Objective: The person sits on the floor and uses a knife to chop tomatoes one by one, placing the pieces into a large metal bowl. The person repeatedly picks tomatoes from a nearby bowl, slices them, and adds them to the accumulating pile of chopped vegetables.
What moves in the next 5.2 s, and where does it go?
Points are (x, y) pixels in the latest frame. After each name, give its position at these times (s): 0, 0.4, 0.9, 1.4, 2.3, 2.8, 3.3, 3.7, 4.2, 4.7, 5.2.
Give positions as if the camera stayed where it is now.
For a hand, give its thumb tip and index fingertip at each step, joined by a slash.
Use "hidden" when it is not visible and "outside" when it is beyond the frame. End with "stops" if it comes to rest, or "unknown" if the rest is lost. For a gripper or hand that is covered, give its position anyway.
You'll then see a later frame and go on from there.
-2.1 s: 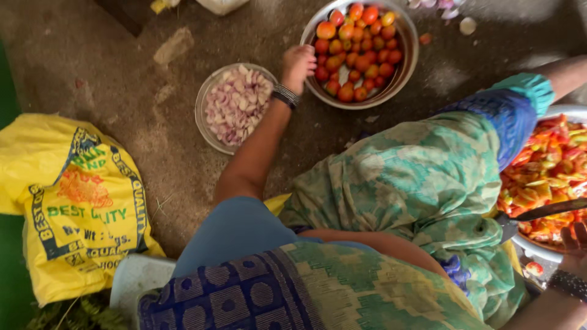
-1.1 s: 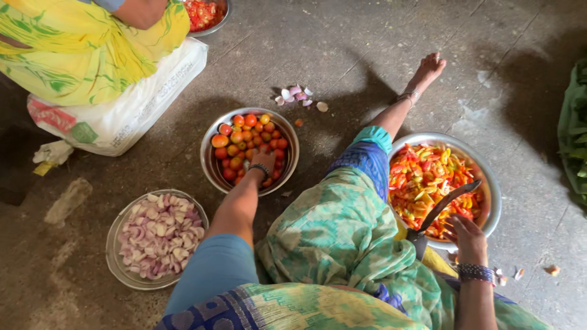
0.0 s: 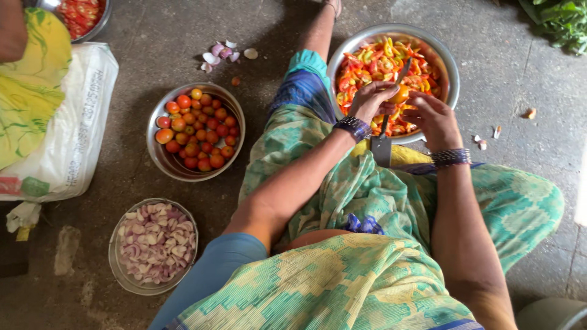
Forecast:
left hand: (395, 85)/(395, 85) (390, 101)/(394, 94) (404, 101)/(403, 89) (403, 103)/(399, 98) (397, 104)/(394, 96) (403, 101)/(399, 92) (404, 99)/(403, 89) (401, 95)/(399, 91) (401, 95)/(400, 90) (399, 94)/(400, 92) (381, 80)/(363, 58)
right hand: (419, 99)/(413, 95) (407, 107)/(406, 97) (412, 106)/(415, 92) (408, 105)/(407, 96) (407, 107)/(408, 102) (411, 106)/(414, 100) (409, 104)/(414, 97) (408, 103)/(411, 94) (409, 102)/(413, 93) (409, 100)/(412, 91) (439, 84)/(456, 74)

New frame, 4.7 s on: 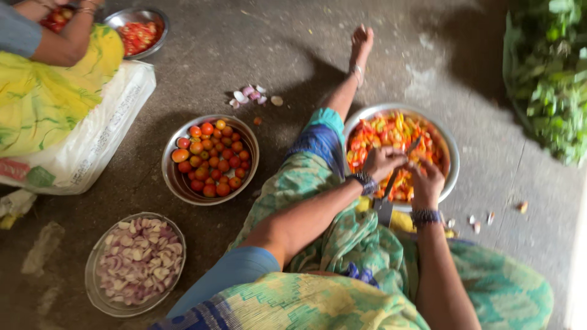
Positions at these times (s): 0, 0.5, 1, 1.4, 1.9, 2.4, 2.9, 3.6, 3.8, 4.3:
yellow-orange tomato: (408, 163) (409, 166) (410, 169) (404, 161) (400, 170) (405, 167) (407, 162) (410, 163) (400, 167) (396, 161)
left hand: (402, 160)/(402, 158) (387, 146)/(373, 125) (401, 179)/(408, 168) (397, 169)/(396, 163) (397, 166)/(393, 163) (396, 167)/(394, 163) (402, 165)/(402, 161) (399, 163)/(400, 162) (395, 163)/(398, 161) (393, 159)/(388, 155)
right hand: (411, 166)/(414, 160) (437, 157)/(451, 152) (435, 165)/(421, 160) (410, 170)/(412, 164) (410, 171)/(411, 166) (408, 173)/(411, 168) (409, 170)/(411, 165) (407, 167)/(411, 163) (404, 167)/(408, 163) (403, 164)/(404, 162)

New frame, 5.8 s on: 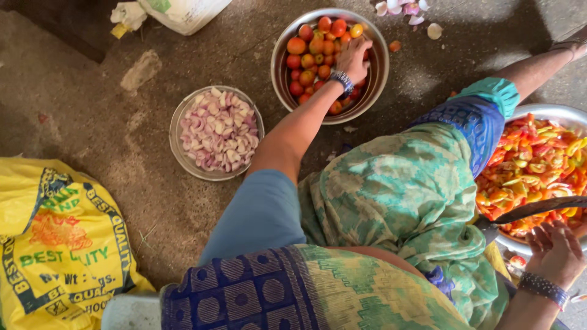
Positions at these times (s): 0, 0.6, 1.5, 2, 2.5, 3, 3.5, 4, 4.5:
red tomato: hidden hidden (392, 48) outside (582, 204) (542, 189) (559, 187) (546, 180) (542, 184)
small yellow-orange tomato: hidden hidden (377, 68) (571, 171) (548, 187) hidden hidden hidden hidden
left hand: (366, 62)/(369, 43) (366, 62)/(375, 43) (386, 56)/(391, 46) outside (567, 207)/outside (524, 182)/(531, 174) (540, 178)/(545, 172) (527, 170)/(520, 167) (530, 171)/(535, 176)
right hand: (557, 229)/(556, 222) (550, 224)/(548, 221) (563, 218)/(563, 211) outside outside (552, 201)/(554, 194) (568, 195)/(577, 188) (559, 188)/(557, 183) (548, 205)/(560, 198)

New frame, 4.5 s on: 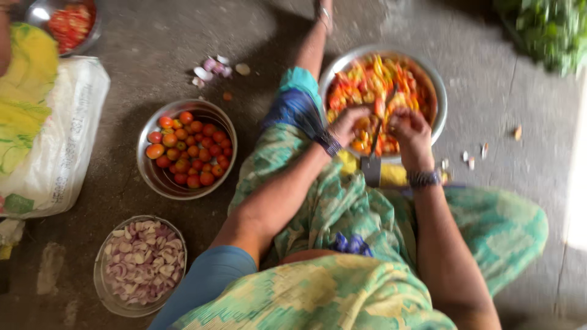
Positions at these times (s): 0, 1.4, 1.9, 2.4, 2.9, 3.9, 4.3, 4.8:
red tomato: (383, 114) (395, 103) (389, 104) (377, 106) (391, 114) (384, 107) (385, 104) (386, 102)
left hand: (372, 110)/(380, 111) (391, 107)/(392, 103) (383, 107)/(383, 106) (385, 112)/(382, 102) (382, 121)/(389, 108) (379, 110)/(379, 103) (382, 109)/(382, 98) (379, 104)/(379, 99)
right hand: (396, 124)/(398, 115) (399, 111)/(402, 105) (396, 111)/(399, 104) (435, 126)/(443, 123) (413, 112)/(395, 110) (393, 112)/(393, 108) (395, 108)/(395, 103) (392, 107)/(394, 100)

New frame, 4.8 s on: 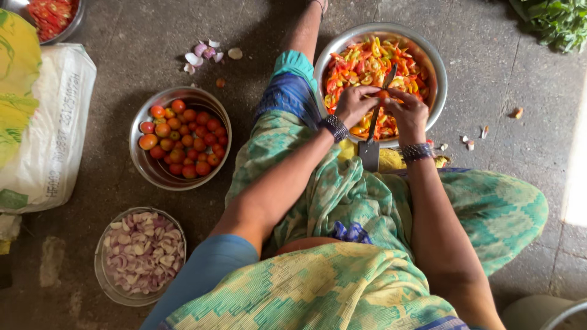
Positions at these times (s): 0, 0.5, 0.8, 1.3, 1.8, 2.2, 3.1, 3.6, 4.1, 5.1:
small yellow-orange tomato: hidden hidden hidden hidden hidden hidden hidden hidden (369, 113) (387, 96)
left hand: (376, 97)/(376, 92) (376, 98)/(377, 94) (378, 100)/(380, 94) (380, 96)/(382, 91) (377, 98)/(378, 94) (377, 99)/(377, 97) (376, 93)/(376, 95) (351, 77)/(353, 67) (367, 90)/(374, 81) (382, 100)/(382, 93)
right hand: (389, 100)/(391, 93) (385, 103)/(387, 97) (387, 101)/(389, 97) (390, 99)/(394, 92) (387, 102)/(389, 97) (387, 100)/(391, 94) (388, 95)/(391, 90) (413, 85)/(435, 72) (371, 116)/(370, 108) (391, 103)/(395, 94)

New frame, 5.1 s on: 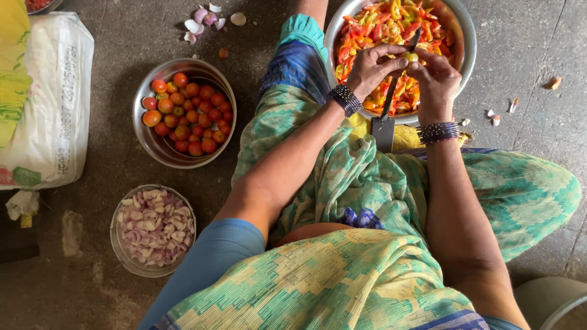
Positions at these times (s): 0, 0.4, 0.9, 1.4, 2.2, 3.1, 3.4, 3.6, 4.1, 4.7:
small yellow-orange tomato: (409, 58) (405, 63) (406, 62) (404, 62) (405, 62) (407, 72) (403, 65) (402, 70) (402, 63) (402, 64)
left hand: (403, 63)/(403, 55) (382, 62)/(391, 53) (399, 62)/(400, 57) (398, 63)/(400, 56) (396, 64)/(397, 59) (402, 68)/(405, 63) (400, 65)/(403, 59) (398, 66)/(401, 62) (399, 59)/(402, 57) (395, 61)/(395, 47)
right hand: (414, 67)/(419, 55) (424, 66)/(425, 59) (409, 65)/(413, 59) (409, 66)/(411, 59) (406, 65)/(409, 60) (414, 71)/(413, 66) (413, 68)/(415, 63) (410, 69)/(412, 64) (409, 63)/(411, 56) (411, 62)/(413, 57)

